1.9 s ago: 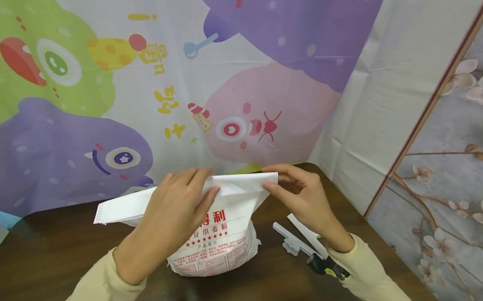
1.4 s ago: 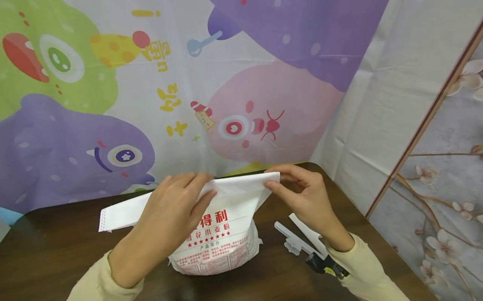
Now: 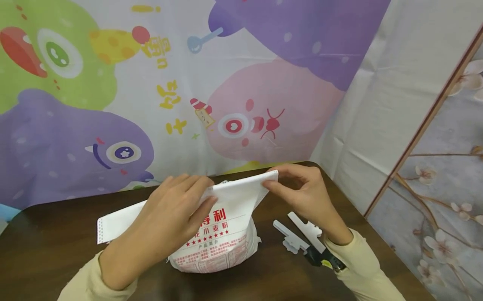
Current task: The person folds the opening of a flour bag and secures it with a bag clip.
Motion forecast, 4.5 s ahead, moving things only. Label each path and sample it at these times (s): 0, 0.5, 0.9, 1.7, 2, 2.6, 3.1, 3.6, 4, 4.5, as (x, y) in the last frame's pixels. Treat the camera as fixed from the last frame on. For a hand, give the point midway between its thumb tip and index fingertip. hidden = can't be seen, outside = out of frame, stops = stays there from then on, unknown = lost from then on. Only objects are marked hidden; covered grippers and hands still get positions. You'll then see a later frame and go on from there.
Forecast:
right hand: (261, 180) (260, 182) (261, 177) (260, 180) (262, 184) (262, 184) (267, 185) (277, 186) (282, 191) (290, 199)

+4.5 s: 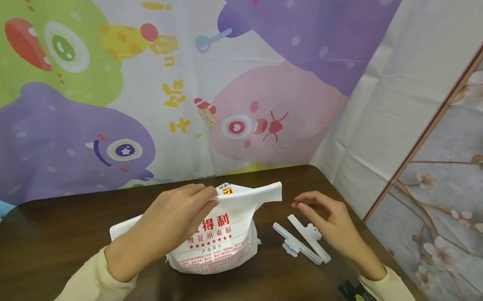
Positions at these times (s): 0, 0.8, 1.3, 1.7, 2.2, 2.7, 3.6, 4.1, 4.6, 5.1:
white bag clip: (310, 237) (310, 237) (310, 237) (311, 240) (311, 239) (300, 237) (307, 234) (309, 228) (307, 220) (313, 219)
right hand: (293, 201) (300, 217) (304, 223) (307, 230) (307, 233) (300, 233) (306, 228) (311, 229) (315, 226) (315, 228)

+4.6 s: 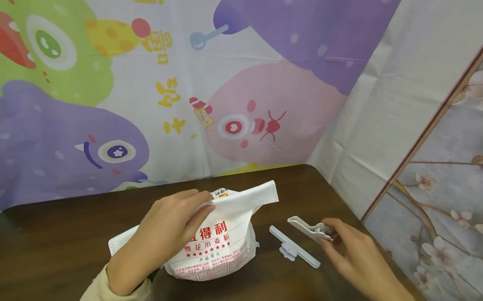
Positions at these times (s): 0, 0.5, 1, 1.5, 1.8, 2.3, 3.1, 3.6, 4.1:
white bag clip: (310, 229) (317, 229) (323, 231) (321, 226) (320, 225) (312, 227) (276, 194) (254, 179) (239, 189)
right hand: (314, 229) (316, 231) (322, 229) (325, 228) (323, 227) (313, 228) (287, 199) (266, 186) (256, 193)

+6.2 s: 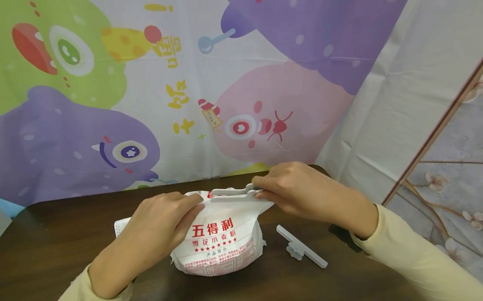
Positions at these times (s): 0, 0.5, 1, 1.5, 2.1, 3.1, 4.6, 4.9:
white bag clip: (241, 195) (242, 197) (242, 198) (243, 199) (242, 200) (249, 190) (246, 185) (247, 191)
left hand: (200, 205) (199, 207) (200, 207) (202, 205) (202, 206) (199, 203) (168, 212) (168, 212)
right hand: (257, 193) (258, 195) (258, 196) (258, 197) (257, 200) (260, 187) (246, 179) (246, 187)

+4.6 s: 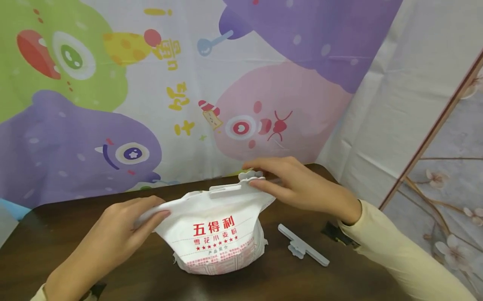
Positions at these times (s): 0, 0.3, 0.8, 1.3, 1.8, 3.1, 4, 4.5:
white bag clip: (246, 184) (246, 191) (250, 194) (249, 192) (252, 191) (254, 193) (250, 183) (252, 172)
left hand: (169, 212) (169, 211) (169, 212) (167, 212) (169, 212) (163, 221) (149, 214) (151, 212)
right hand: (245, 179) (246, 186) (251, 190) (249, 189) (251, 189) (262, 194) (258, 184) (221, 184)

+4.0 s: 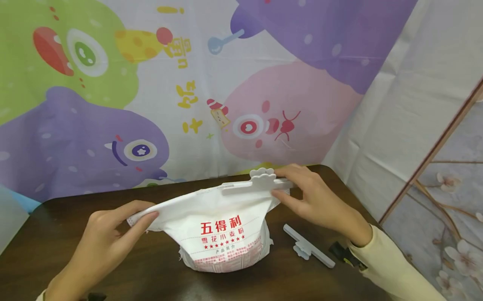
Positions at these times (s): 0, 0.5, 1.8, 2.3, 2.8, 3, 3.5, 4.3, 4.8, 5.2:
pale blue bag clip: (308, 247) (308, 247) (308, 247) (308, 247) (308, 247) (308, 247) (308, 247) (308, 247) (308, 247) (298, 241)
left hand: (158, 211) (161, 209) (152, 197) (165, 194) (167, 197) (167, 197) (166, 198) stops
right hand: (267, 183) (231, 182) (207, 178) (209, 181) (208, 181) (219, 180) (253, 189) (290, 209) (291, 232) (290, 242)

